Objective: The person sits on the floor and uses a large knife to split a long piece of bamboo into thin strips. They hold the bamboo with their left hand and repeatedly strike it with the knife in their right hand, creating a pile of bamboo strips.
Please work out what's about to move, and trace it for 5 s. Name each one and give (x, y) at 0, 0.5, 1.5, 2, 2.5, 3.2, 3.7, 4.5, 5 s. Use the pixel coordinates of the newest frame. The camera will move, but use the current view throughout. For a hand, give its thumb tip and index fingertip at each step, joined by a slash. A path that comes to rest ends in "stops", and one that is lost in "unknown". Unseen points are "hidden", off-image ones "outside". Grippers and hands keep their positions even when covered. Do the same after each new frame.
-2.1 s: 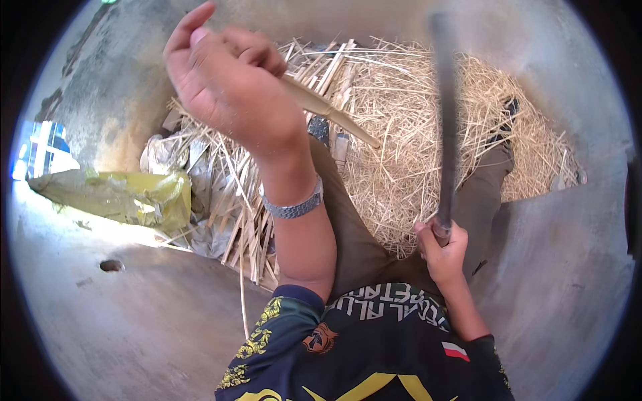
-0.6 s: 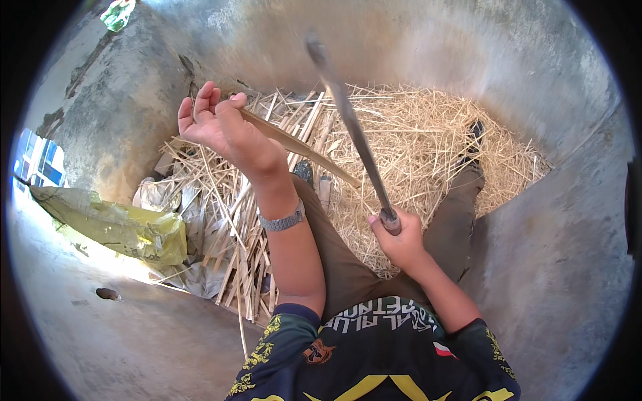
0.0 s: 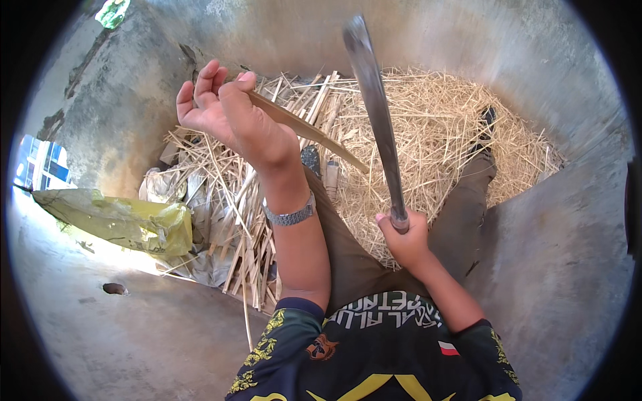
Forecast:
large knife: (381, 128) (367, 173) (371, 174) (362, 193) (380, 184) (381, 152) (359, 161) (356, 168) (361, 167)
long bamboo slat: (306, 128) (316, 117) (311, 123) (326, 124) (325, 188) (316, 127) (332, 135) (321, 127) (323, 127)
left hand: (236, 79)/(192, 82) (252, 62)/(209, 68) (233, 68)/(211, 63) (216, 78)/(264, 88) (74, 299)/(106, 293) (190, 92)/(231, 105) (253, 70)/(286, 94) (243, 79)/(278, 82) (250, 75)/(295, 71)
right hand: (380, 220)/(388, 227) (381, 227)/(390, 233) (376, 213)/(381, 217) (354, 200)/(357, 201) (378, 211)/(378, 213) (386, 194)/(388, 199) (384, 222)/(391, 228) (381, 233)/(385, 236) (390, 228)/(396, 234)

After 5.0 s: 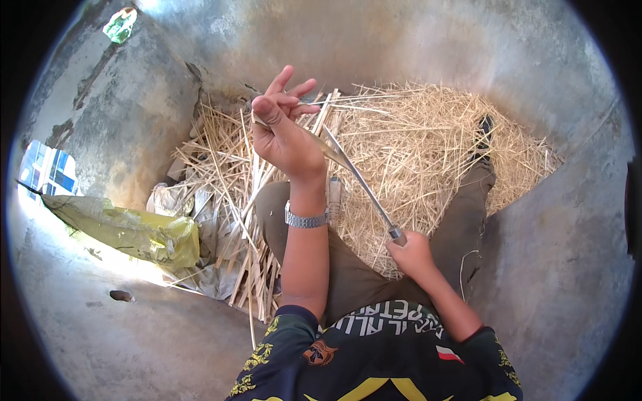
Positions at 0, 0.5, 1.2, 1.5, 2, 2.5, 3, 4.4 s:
large knife: (362, 182) (369, 175) (373, 195) (376, 196) (371, 193) (375, 194) (378, 201) (340, 154)
long bamboo slat: (321, 144) (327, 147) (332, 145) (310, 151) (302, 145) (313, 137) (350, 121) (330, 122)
left hand: (256, 99)/(296, 94) (260, 98)/(297, 95) (279, 92)/(290, 85) (509, 193)/(528, 171) (492, 237)/(508, 226) (311, 101)/(291, 64) (292, 56)/(308, 59) (272, 73)/(292, 96)
right hand: (391, 240)/(397, 246) (390, 226)/(395, 232) (387, 231)/(392, 231) (396, 226)/(401, 226) (395, 226)/(400, 226) (391, 227)/(395, 227) (378, 215)/(382, 219) (357, 203)/(360, 209)

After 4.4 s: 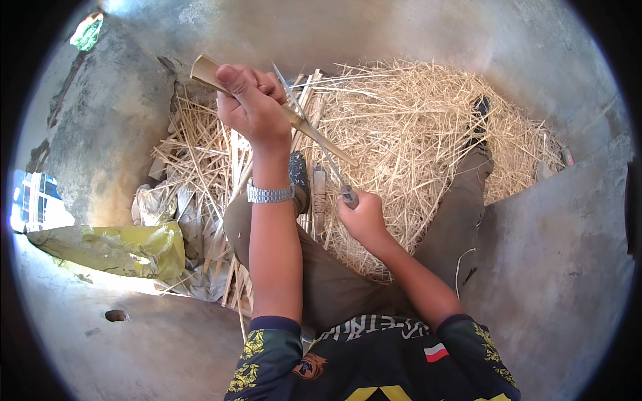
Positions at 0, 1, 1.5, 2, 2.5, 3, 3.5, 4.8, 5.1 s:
large knife: (321, 145) (358, 173) (366, 190) (373, 195) (353, 163) (371, 188) (383, 136) (375, 152) (354, 169)
long bamboo slat: (299, 122) (321, 119) (309, 120) (306, 121) (303, 122) (296, 116) (298, 117) (271, 134) (286, 143)
left hand: (215, 71)/(250, 93) (254, 62)/(284, 81) (227, 70)/(263, 81) unknown
right hand: (342, 201)/(346, 205) (365, 213)/(366, 215) (369, 220)/(371, 224) (374, 221)/(377, 225) (362, 210)/(364, 216) (371, 215)/(371, 219) (365, 211)/(371, 225) (381, 230)/(393, 245) (367, 227)/(376, 238)

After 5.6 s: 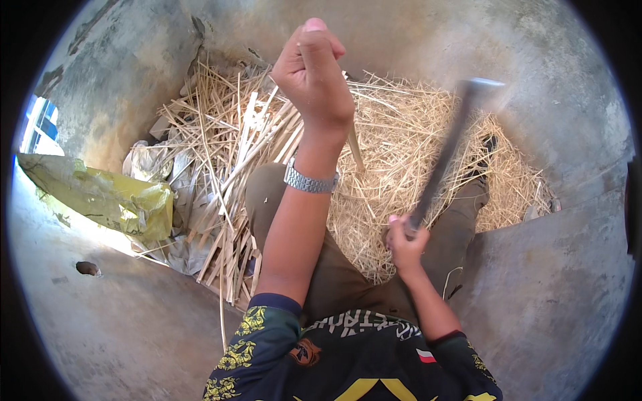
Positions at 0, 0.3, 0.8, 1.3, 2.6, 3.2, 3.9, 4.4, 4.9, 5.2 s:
large knife: (445, 155) (388, 160) (379, 180) (368, 175) (472, 165) (438, 164) (468, 157) (376, 176) (378, 181) (383, 171)
long bamboo slat: (351, 135) (340, 126) (352, 145) (357, 139) (360, 108) (367, 121) (371, 154) (370, 130) hidden hidden
left hand: (311, 26)/(335, 55) (292, 25)/(311, 34) (322, 27)/(355, 38) (312, 26)/(345, 35) (333, 31)/(360, 36) (338, 33)/(360, 34) (359, 24)/(360, 18) (337, 20)/(333, 5) (359, 24)/(340, 8) (370, 22)/(344, 6)
right hand: (392, 217)/(397, 229) (389, 229)/(395, 239) (378, 235)/(386, 245) (374, 233)/(379, 240) (390, 232)/(395, 246) (386, 229)/(389, 241) (403, 224)/(411, 237) (374, 230)/(386, 241) (385, 221)/(390, 232) (386, 228)/(398, 234)

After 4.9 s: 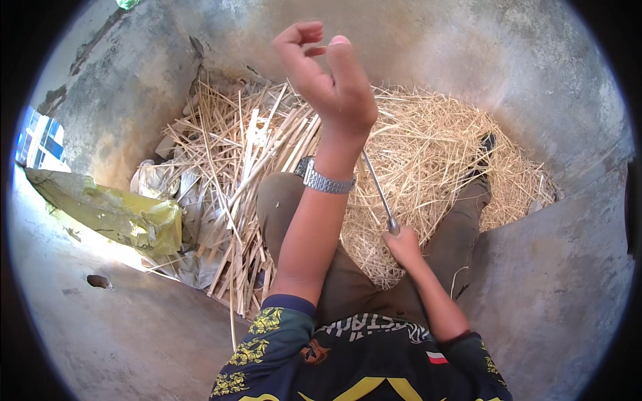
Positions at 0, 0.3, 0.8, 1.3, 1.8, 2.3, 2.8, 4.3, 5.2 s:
large knife: (378, 187) (381, 177) (379, 202) (468, 130) (383, 172) (376, 204) (418, 144) (366, 185) (383, 151)
long bamboo slat: hidden hidden hidden (337, 135) (324, 134) (331, 133) (327, 131) (334, 123) (333, 122)
left hand: (339, 40)/(320, 27) (349, 37)/(325, 25) (326, 28)/(299, 18) (320, 15)/(350, 25) (275, 24)/(299, 27) (272, 26)/(277, 27) (262, 35)/(276, 20) (252, 32)/(268, 28) (261, 33)/(273, 27)
right hand: (388, 227)/(394, 237) (388, 232)/(400, 237) (379, 236)/(385, 241) (403, 189)/(409, 200) (387, 220)/(394, 230) (379, 227)/(382, 234) (372, 200)/(381, 212) (373, 222)/(376, 229) (380, 207)/(386, 216)

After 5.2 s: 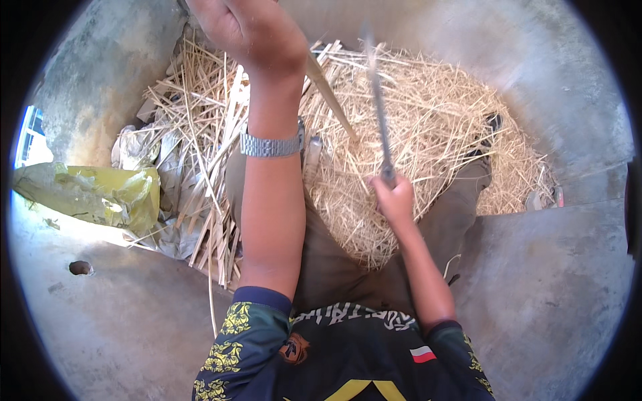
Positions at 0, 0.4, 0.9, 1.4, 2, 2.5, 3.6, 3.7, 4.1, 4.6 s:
large knife: (381, 118) (363, 179) (399, 96) (373, 166) (372, 174) (356, 140) (362, 146) (389, 132) (367, 148) (485, 140)
long bamboo slat: (321, 82) (329, 92) (307, 87) (312, 86) (316, 79) (322, 83) (342, 88) (341, 91) (366, 98) (357, 110)
left hand: outside outside outside outside (173, 4)/outside (170, 15)/(225, 4) outside outside outside outside
right hand: (372, 181)/(378, 192) (366, 199)/(370, 204) (367, 165)/(371, 179) (369, 198)/(372, 204) (371, 202)/(371, 210) (362, 196)/(368, 206) (371, 208)/(378, 221) (378, 204)/(385, 220) (369, 206)/(377, 219) (400, 187)/(404, 205)

